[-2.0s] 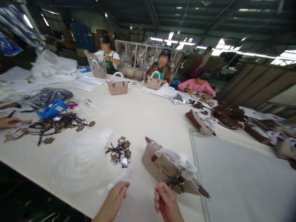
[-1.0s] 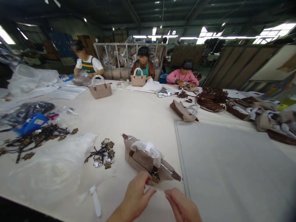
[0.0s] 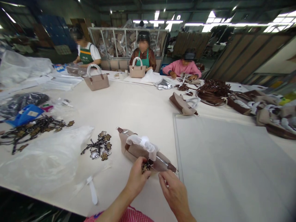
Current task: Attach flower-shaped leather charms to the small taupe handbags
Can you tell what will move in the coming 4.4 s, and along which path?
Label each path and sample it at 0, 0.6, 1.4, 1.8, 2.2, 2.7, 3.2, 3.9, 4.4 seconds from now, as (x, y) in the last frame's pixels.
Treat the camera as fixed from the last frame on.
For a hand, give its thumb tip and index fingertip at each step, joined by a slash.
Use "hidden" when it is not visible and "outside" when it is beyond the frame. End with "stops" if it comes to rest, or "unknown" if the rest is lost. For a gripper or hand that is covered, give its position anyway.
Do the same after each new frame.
flower-shaped leather charm with dark cords: (147, 166) (147, 167) (154, 172) (154, 171) (155, 170) (152, 166) (153, 169) (153, 170) (152, 166)
left hand: (148, 173)/(148, 163) (149, 175)/(145, 167) (151, 169)/(149, 166) (150, 169)/(151, 168) (151, 168)/(152, 169) (146, 167)/(147, 166) (148, 168)/(147, 165) (148, 168)/(147, 166) (149, 171)/(148, 169)
right hand: (161, 175)/(160, 182) (159, 175)/(157, 179) (157, 173)/(158, 178) (159, 171)/(158, 173) (159, 171)/(157, 168) (160, 169)/(158, 168) (159, 170)/(160, 177) (159, 171)/(160, 177) (157, 167)/(157, 172)

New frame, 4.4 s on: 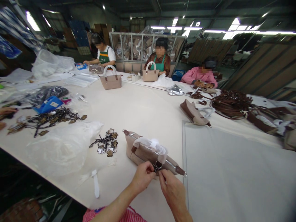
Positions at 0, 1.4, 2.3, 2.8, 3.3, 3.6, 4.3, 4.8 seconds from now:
small taupe handbag with white-wrapped handles: (149, 154) (149, 155) (148, 158) (148, 158) (147, 159) (147, 159) (144, 160) (146, 158)
flower-shaped leather charm with dark cords: (157, 170) (156, 172) (159, 177) (160, 177) (159, 179) (160, 181) (155, 182) (153, 176)
left hand: (153, 175)/(153, 173) (152, 158)/(149, 161) (158, 171)/(158, 168) (159, 166)/(155, 169) stops
right hand: (162, 172)/(161, 177) (162, 161)/(161, 161) (163, 165)/(160, 164) (162, 166)/(159, 165) (162, 168)/(158, 165) (161, 169)/(157, 166) (162, 167)/(158, 166) (160, 166)/(156, 167)

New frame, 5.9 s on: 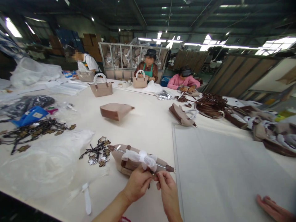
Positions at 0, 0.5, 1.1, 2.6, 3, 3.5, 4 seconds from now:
small taupe handbag with white-wrapped handles: (138, 162) (139, 167) stops
flower-shaped leather charm with dark cords: (151, 179) hidden hidden (149, 190) (149, 191) (149, 194) (149, 195)
left hand: (150, 178)/(152, 183) (152, 191)/(152, 198) (157, 185)/(160, 191) (158, 182)/(156, 182) (157, 182)/(156, 184) (158, 184)/(156, 186) (154, 184)/(156, 190)
right hand: (160, 172)/(158, 178) (163, 167)/(161, 171) (164, 185)/(161, 186) (157, 183)/(159, 188) (158, 182)/(161, 188) (159, 183)/(165, 192) (158, 184)/(164, 193)

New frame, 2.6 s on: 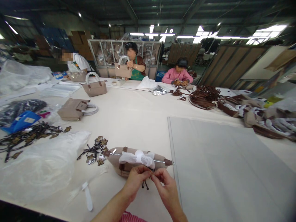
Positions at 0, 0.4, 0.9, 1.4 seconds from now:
left hand: (153, 173)/(152, 174) (152, 174)/(152, 175) (153, 175)/(152, 177) (150, 176)/(152, 181)
right hand: (152, 175)/(155, 179) (153, 174)/(157, 179) (154, 174)/(160, 182) (153, 175)/(160, 183)

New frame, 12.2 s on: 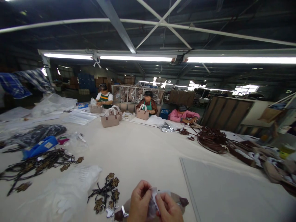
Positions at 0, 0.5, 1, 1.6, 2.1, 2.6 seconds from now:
small taupe handbag with white-wrapped handles: (151, 208) (151, 205) (150, 204) (147, 203) (148, 204) (146, 209)
left hand: (154, 191)/(150, 194) (153, 191)/(151, 195) (150, 192)/(152, 195) (148, 192)/(150, 195) (148, 196)/(150, 200) (150, 194)/(152, 195)

